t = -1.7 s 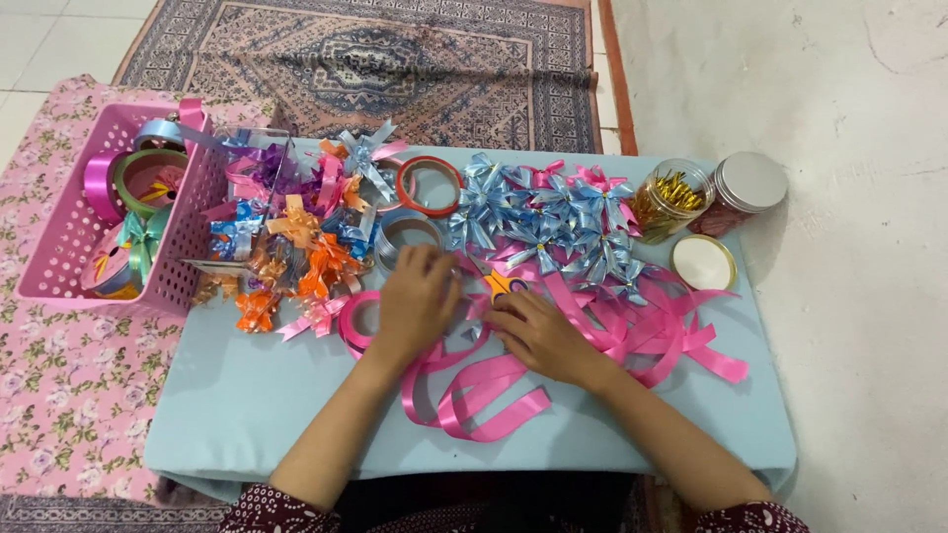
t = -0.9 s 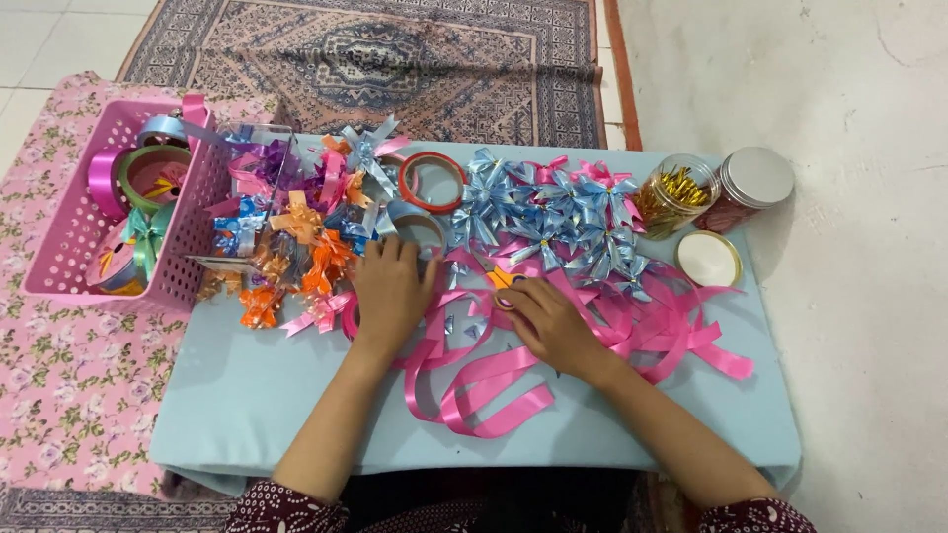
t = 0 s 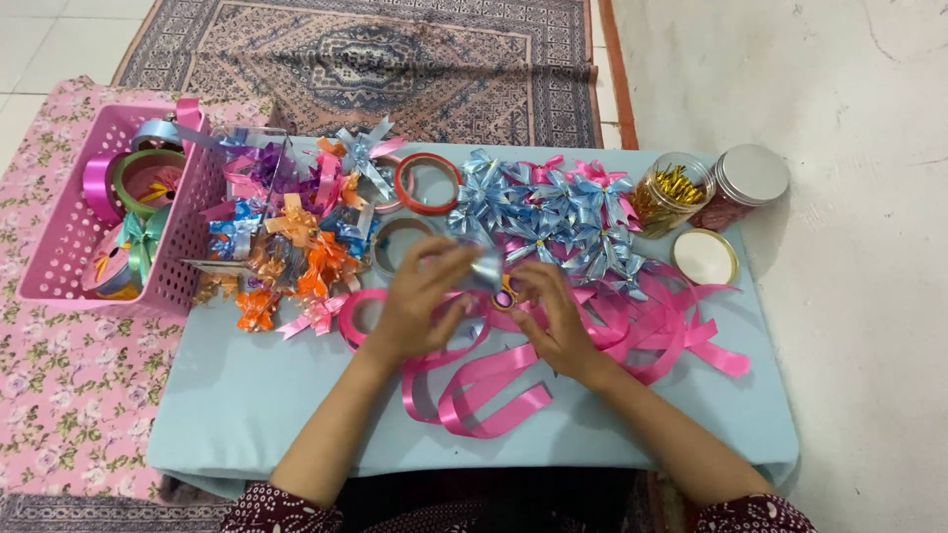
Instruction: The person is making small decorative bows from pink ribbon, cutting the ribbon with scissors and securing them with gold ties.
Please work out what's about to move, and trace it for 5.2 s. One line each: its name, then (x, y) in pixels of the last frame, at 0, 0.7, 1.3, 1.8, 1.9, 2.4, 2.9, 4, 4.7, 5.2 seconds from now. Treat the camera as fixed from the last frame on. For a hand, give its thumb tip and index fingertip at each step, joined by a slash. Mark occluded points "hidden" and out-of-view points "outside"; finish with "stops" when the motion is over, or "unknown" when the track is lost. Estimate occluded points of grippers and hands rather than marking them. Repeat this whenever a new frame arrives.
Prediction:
pink ribbon strip: (474, 426) (474, 426) (474, 426) (475, 429) (475, 431) (462, 370) (459, 342) (462, 343) (459, 347) (448, 357)
left hand: (473, 297)/(481, 257) (487, 297)/(489, 293) (450, 265)/(440, 248) (463, 273)/(471, 263) (458, 280)/(469, 263) (464, 278)/(477, 276) (479, 271)/(493, 270) (491, 309)/(507, 280) (499, 310)/(495, 304) (498, 304)/(496, 305)
right hand: (512, 306)/(509, 277) (491, 336)/(505, 328) (515, 363)/(511, 351) (540, 414)/(510, 397) (533, 407)/(512, 400) (522, 379)/(516, 375) (514, 349)/(506, 351) (513, 301)/(500, 297) (513, 303)/(528, 261) (515, 296)/(515, 274)

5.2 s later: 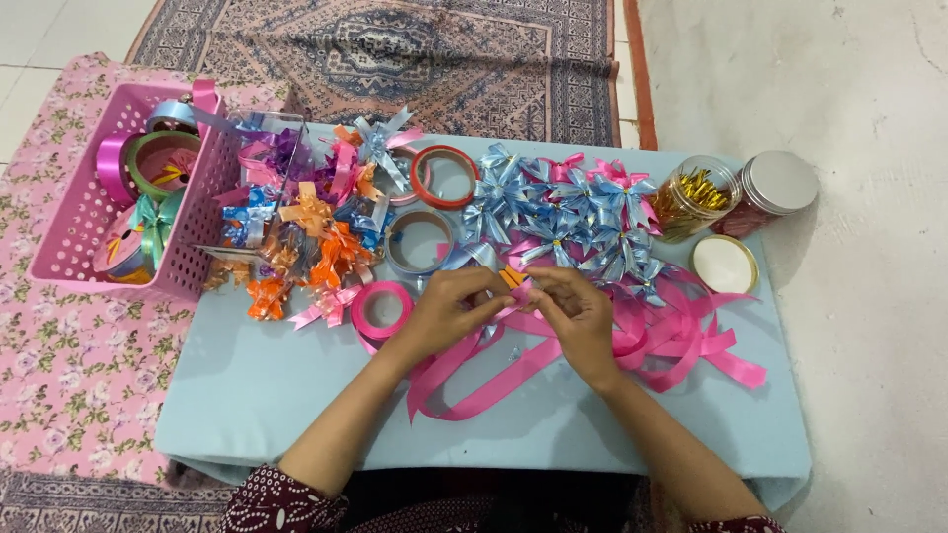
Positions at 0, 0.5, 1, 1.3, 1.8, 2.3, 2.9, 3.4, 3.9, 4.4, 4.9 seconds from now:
pink ribbon strip: (459, 352) (456, 359) (457, 359) (456, 357) (540, 289) (582, 272) (613, 280) (625, 259) (605, 256) stops
left hand: (512, 301)/(510, 301) (515, 299)/(513, 295) (512, 298)/(511, 296) (512, 304)/(518, 295) (502, 311)/(507, 301) (500, 314)/(503, 298) (505, 343)/(495, 330) (486, 308)/(502, 299) (466, 295)/(457, 296) (464, 291)/(463, 290) (459, 289)/(459, 286)
right hand: (528, 292)/(529, 269) (530, 290)/(526, 276) (532, 289)/(527, 279) (534, 286)/(531, 281) (617, 251)/(615, 250) (683, 233)/(690, 226) (736, 219)/(744, 219) (768, 210)/(776, 204) (747, 216)/(754, 211) stops

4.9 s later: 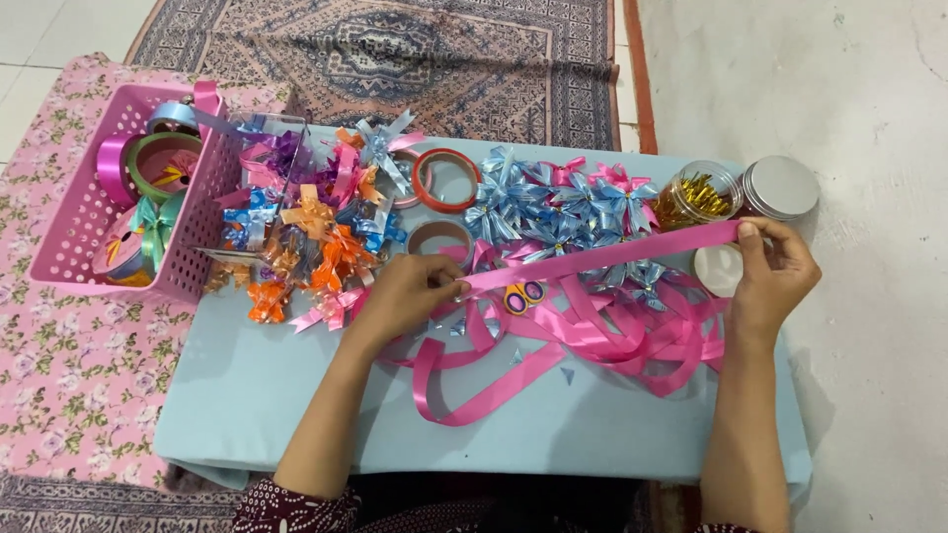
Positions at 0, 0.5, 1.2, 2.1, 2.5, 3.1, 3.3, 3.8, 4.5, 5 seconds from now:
orange-handled scissors: (517, 293) (517, 293) (517, 293) (517, 293) (517, 293) (517, 293) (517, 293) (517, 293) (525, 300) (527, 309)
pink ribbon strip: (600, 258) (601, 258) (606, 262) (607, 264) (609, 265) (615, 264) (711, 242) (632, 425) stops
light blue ribbon strip: hidden hidden hidden hidden hidden hidden (588, 263) (554, 202) (521, 203) (492, 236)
left hand: (461, 292)/(461, 289) (458, 293)/(461, 285) (464, 300)/(460, 296) (463, 306)/(462, 302) (463, 304)/(463, 299) (464, 305)/(467, 300) (464, 300)/(467, 295) (464, 288)/(469, 281) (462, 271)/(460, 259) (466, 275)/(465, 265)
right hand: (742, 226)/(749, 219) (746, 225)/(752, 219) (749, 225)/(759, 219) (745, 224)/(756, 219) (747, 225)/(758, 219) (749, 222)/(758, 215) (797, 223)/(807, 222) (538, 301)/(540, 299) (540, 315)/(523, 284) (534, 329)/(518, 294)

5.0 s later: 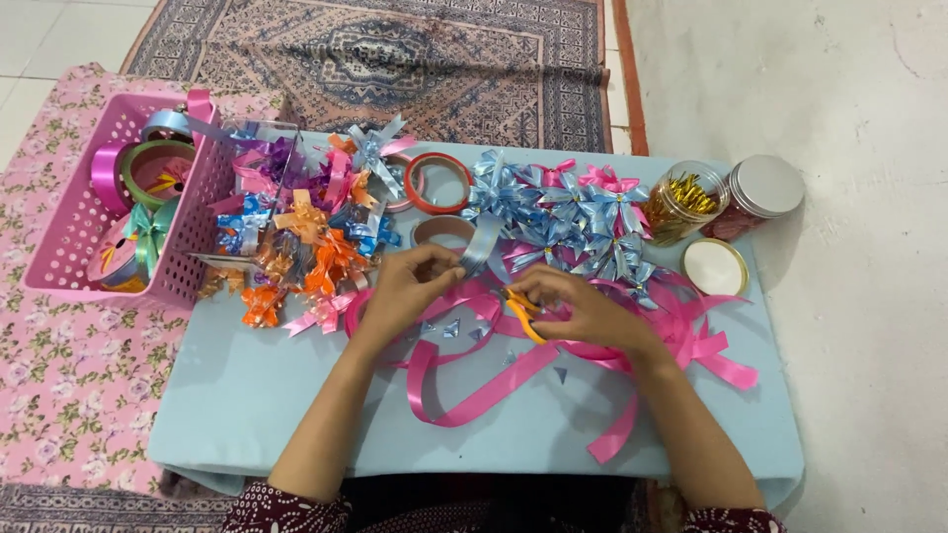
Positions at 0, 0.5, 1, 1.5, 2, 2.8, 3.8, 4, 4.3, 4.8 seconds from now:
orange-handled scissors: (518, 306) (508, 310) (509, 310) (509, 312) (511, 314) (529, 351) (526, 361) stops
light blue ribbon roll: (443, 240) (443, 240) (443, 240) (443, 240) (443, 240) (443, 240) (459, 263) (463, 263) (445, 244) (437, 259)
light blue ribbon strip: (486, 237) (490, 245) (487, 243) (493, 246) (494, 247) (543, 285) stops
left hand: (461, 277)/(460, 267) (465, 284)/(466, 268) (462, 286)/(466, 266) (463, 288)/(470, 271) (467, 293)/(474, 275) (458, 270)/(460, 257) (426, 259)/(421, 250) (358, 233)/(348, 210) (330, 230)/(320, 226) (433, 254)/(443, 251)
right hand: (529, 329)/(513, 295) (518, 330)/(500, 296) (523, 325)/(498, 296) (524, 326)/(500, 298) (526, 328)/(502, 299) (548, 358)/(523, 344) (482, 293)/(479, 264) (486, 287)/(484, 260) (469, 305)/(455, 267) (457, 308)/(447, 285)

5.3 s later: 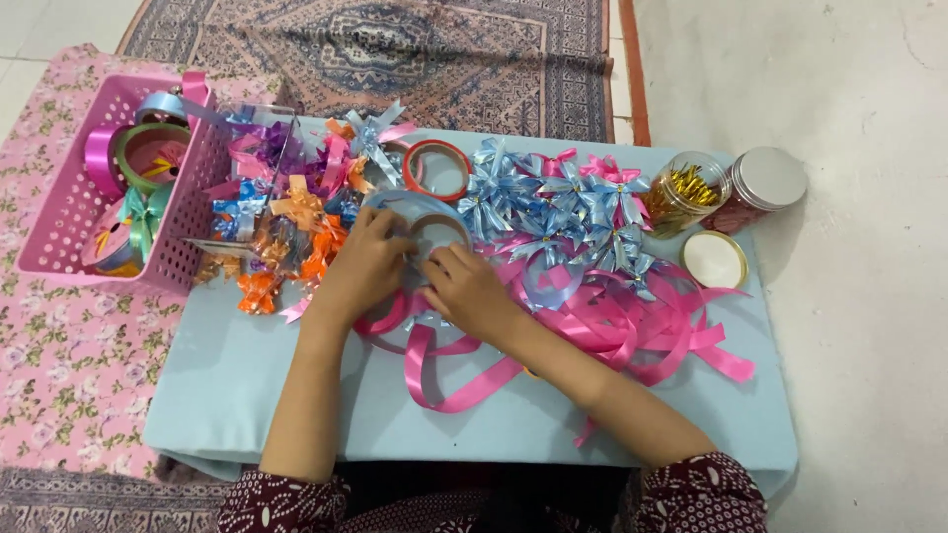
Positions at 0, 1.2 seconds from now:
right hand: (420, 281)/(423, 266) (409, 219)/(412, 220)

